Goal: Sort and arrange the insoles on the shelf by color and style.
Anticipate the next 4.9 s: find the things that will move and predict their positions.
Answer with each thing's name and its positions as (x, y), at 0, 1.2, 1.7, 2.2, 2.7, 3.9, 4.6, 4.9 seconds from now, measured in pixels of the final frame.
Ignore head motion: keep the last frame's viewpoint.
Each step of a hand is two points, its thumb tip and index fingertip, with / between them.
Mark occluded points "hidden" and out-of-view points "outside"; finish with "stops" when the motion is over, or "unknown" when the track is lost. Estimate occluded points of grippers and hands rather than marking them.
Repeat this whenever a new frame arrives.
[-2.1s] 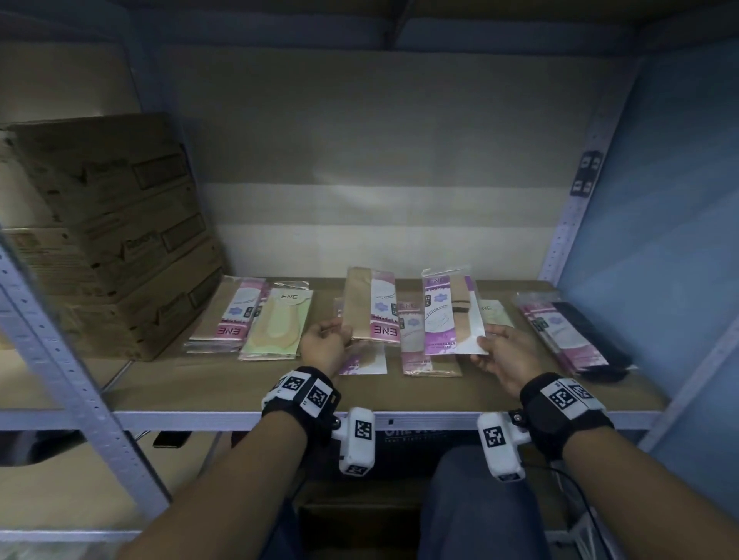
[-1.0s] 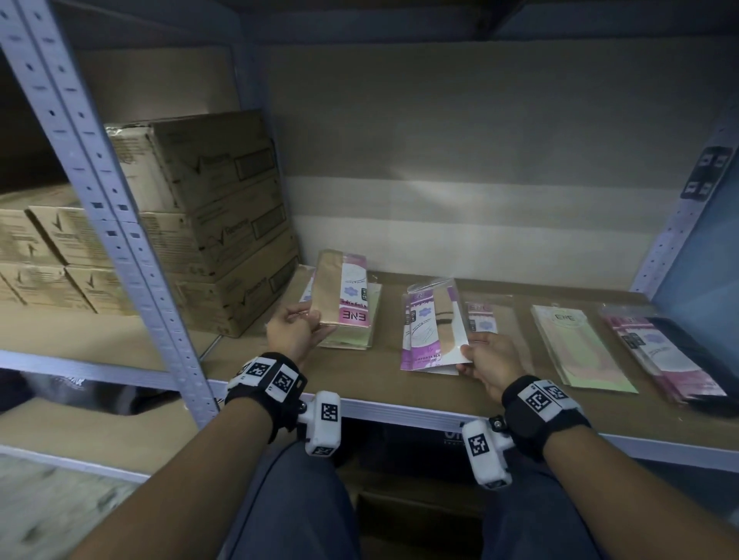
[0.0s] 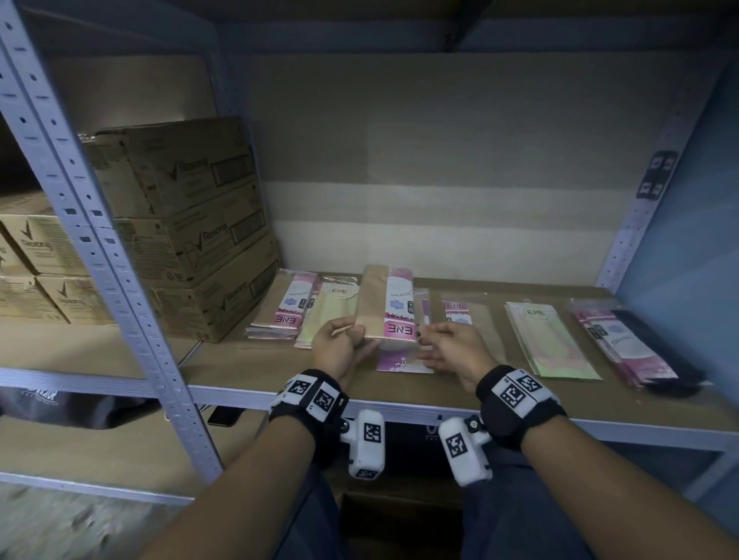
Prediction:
beige hosiery pack with pink label: (386, 304) (436, 379) (406, 305) (435, 308) (479, 327) (477, 338) stops
left hand: (362, 331)/(358, 323) (386, 344)/(387, 348) (376, 330)/(376, 333) (422, 351)/(412, 337) (464, 353)/(459, 341) (387, 326)/(387, 313) (258, 320)/(247, 324) (265, 327)/(251, 331)
right hand: (420, 330)/(421, 331) (488, 339)/(475, 335) (458, 336)/(462, 330) (460, 350)/(466, 337) (503, 354)/(507, 342) (445, 333)/(444, 331) (335, 333)/(347, 339) (337, 340)/(346, 345)

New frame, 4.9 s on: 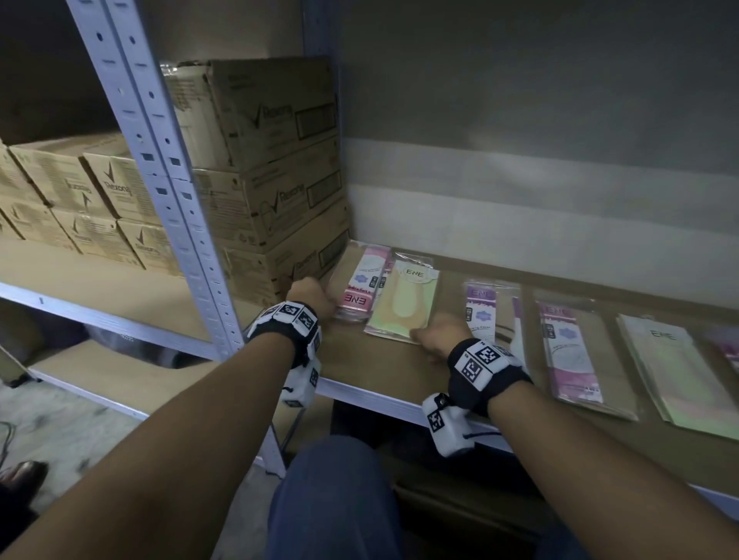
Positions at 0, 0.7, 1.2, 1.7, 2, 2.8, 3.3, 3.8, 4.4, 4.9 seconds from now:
beige hosiery pack with pink label: (358, 278) (361, 276) (448, 276) (549, 305) (569, 309) (582, 314) (617, 329) (625, 346) (618, 433) (609, 326)
green pack with beige foot liner: (403, 300) (425, 297) (521, 301) (637, 328) (658, 335) (678, 367) (683, 366) stops
left hand: (334, 306)/(318, 307) (340, 293)/(332, 299) (424, 300)/(420, 302) (516, 336)/(514, 338) (535, 344)/(532, 337) (544, 347)/(541, 340) (576, 367)/(575, 357) (587, 367)/(580, 363) (574, 375)/(573, 376) (564, 346)/(562, 342)
right hand: (412, 333)/(421, 339) (444, 325)/(447, 311) (554, 340)/(554, 321) (688, 381)/(683, 362) (722, 389)/(719, 373) outside (705, 384)/(700, 381) (686, 393)/(676, 379) (720, 414)/(697, 403) (666, 385)/(656, 373)

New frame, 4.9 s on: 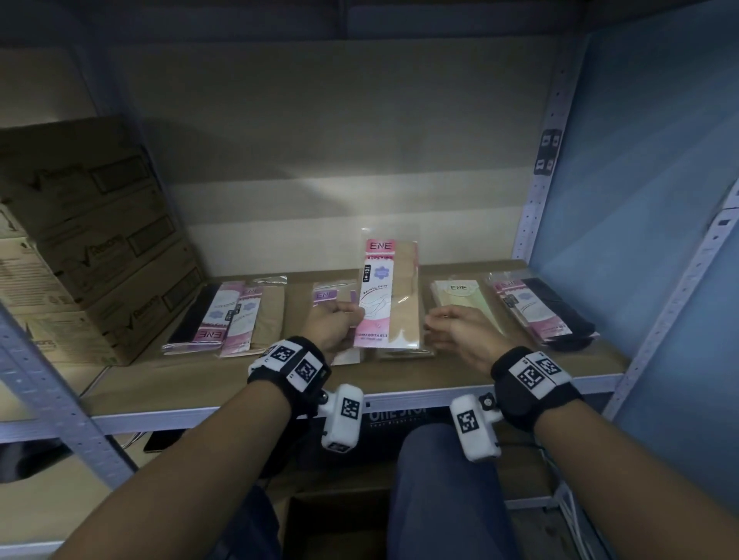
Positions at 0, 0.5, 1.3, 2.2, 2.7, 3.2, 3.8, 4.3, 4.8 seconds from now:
beige hosiery pack with pink label: (388, 291) (393, 298) (400, 317) (391, 320) stops
black hosiery pack with pink label: (206, 315) (206, 315) (206, 315) (206, 315) (206, 315) (200, 310) (208, 301) (282, 280) (350, 283)
tan hosiery pack with pink label: (254, 318) (254, 318) (254, 318) (254, 318) (254, 318) (244, 316) (276, 295) (346, 273) (424, 275)
left hand: (363, 315)/(362, 312) (385, 327)/(370, 311) (395, 336)/(390, 329) (221, 315)/(215, 307) (170, 335)/(154, 345) (181, 330)/(170, 339) (187, 316)/(185, 320) (260, 308)/(257, 306) (330, 316)/(324, 317)
right hand: (426, 321)/(427, 316) (418, 321)/(429, 305) (421, 346)/(426, 336) (304, 310)/(304, 306) (255, 333)/(271, 338) (256, 334)/(266, 333) (302, 308)/(307, 309) (378, 293)/(380, 290) (454, 299)/(455, 297)

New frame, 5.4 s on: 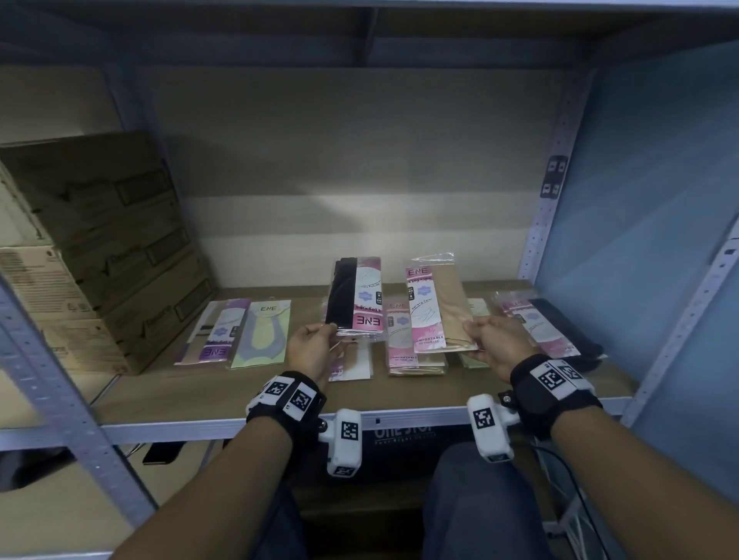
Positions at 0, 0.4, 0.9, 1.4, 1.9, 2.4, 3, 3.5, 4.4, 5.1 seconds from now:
black hosiery pack with pink label: (356, 297) (325, 300) (318, 308) (360, 309) (372, 318) (383, 361) (356, 312) (355, 307) (447, 298) (537, 314)
tan hosiery pack with pink label: (440, 305) (415, 319) (414, 333) stops
left hand: (334, 329)/(330, 329) (305, 333)/(302, 332) (296, 341)/(292, 338) (338, 347)/(334, 347) (344, 339)/(333, 343) (324, 343)/(325, 330) (320, 349)/(313, 342) (335, 348)/(328, 341) (443, 329)/(429, 306) (565, 341)/(544, 320)
right hand: (464, 329)/(463, 326) (439, 335)/(439, 334) (438, 340)/(447, 332) (388, 326)/(389, 329) (406, 328)/(400, 322) (415, 319)/(406, 323) (415, 316)/(427, 299) (376, 347)/(383, 331) (481, 318)/(479, 310) (605, 337)/(599, 319)

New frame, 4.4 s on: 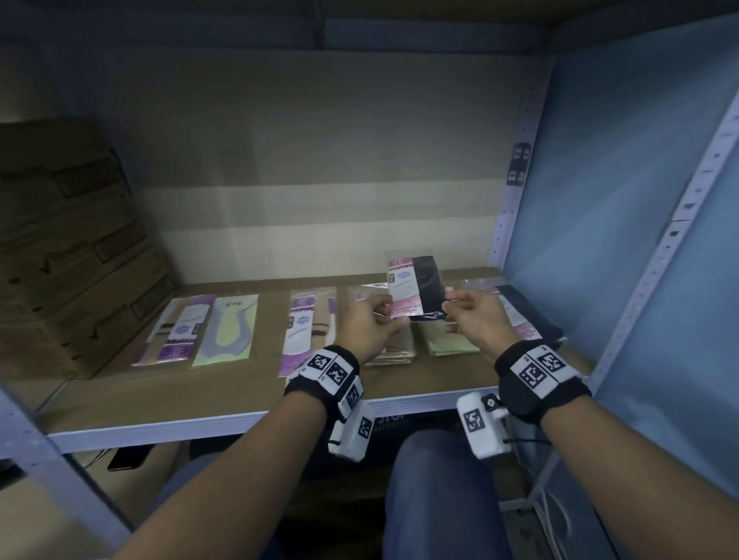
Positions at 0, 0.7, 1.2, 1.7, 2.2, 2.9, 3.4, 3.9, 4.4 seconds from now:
black hosiery pack with pink label: (416, 288) (503, 301) (498, 316) (500, 312) (506, 303) stops
knee-high pack with purple label: (177, 329) (177, 329) (177, 329) (177, 329) (177, 329) (177, 329) (177, 329) (190, 322) (256, 291)
green pack with grey foot liner: (227, 329) (227, 329) (227, 329) (227, 329) (227, 329) (227, 329) (227, 329) (236, 317) (319, 282)
left hand: (406, 318)/(393, 295) (525, 325)/(506, 306) (526, 343)/(510, 328) (503, 327)/(491, 306) (347, 315)/(340, 297) (166, 346)/(144, 356) (155, 356)/(135, 367) (152, 340)/(151, 346) (222, 318)/(220, 316)
right hand: (443, 306)/(442, 298) (563, 320)/(557, 303) (565, 339)/(549, 322) (554, 324)/(545, 311) (404, 303)/(406, 286) (245, 340)/(255, 345) (232, 359)/(249, 345) (247, 325)/(250, 316) (336, 301)/(344, 292)

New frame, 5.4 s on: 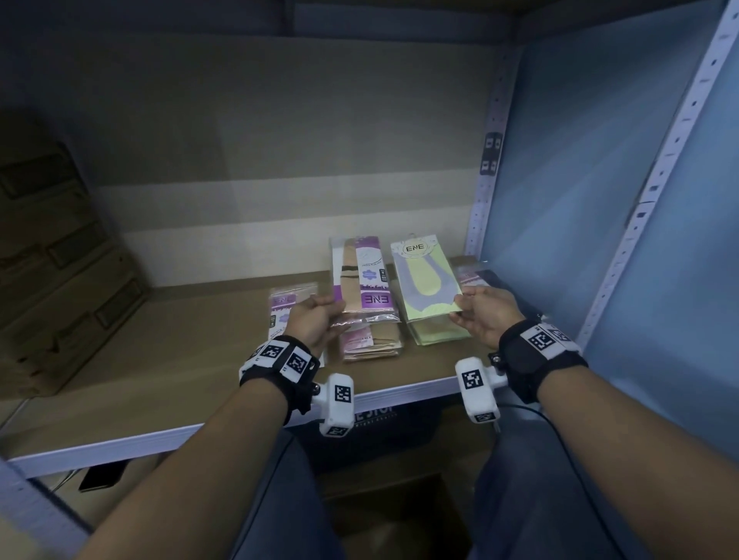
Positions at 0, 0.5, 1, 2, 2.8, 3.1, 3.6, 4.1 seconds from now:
knee-high pack with purple label: (363, 279) (362, 281) (350, 286) (372, 289) (373, 313) (361, 268) (336, 279) (295, 318)
green pack with grey foot liner: (425, 277) (428, 294) (424, 304) (417, 301) stops
left hand: (342, 309)/(339, 301) (344, 307)/(341, 300) (334, 312)/(331, 305) (351, 312)/(342, 301) (322, 309)/(326, 306) (337, 301)/(330, 292) (317, 314)/(306, 304) (279, 335)/(270, 327)
right hand: (454, 300)/(457, 292) (457, 310)/(459, 302) (457, 319)/(456, 310) (406, 311)/(405, 306) (424, 297)/(450, 279) (394, 311)/(399, 306) (359, 326)/(368, 303) (319, 333)/(319, 330)

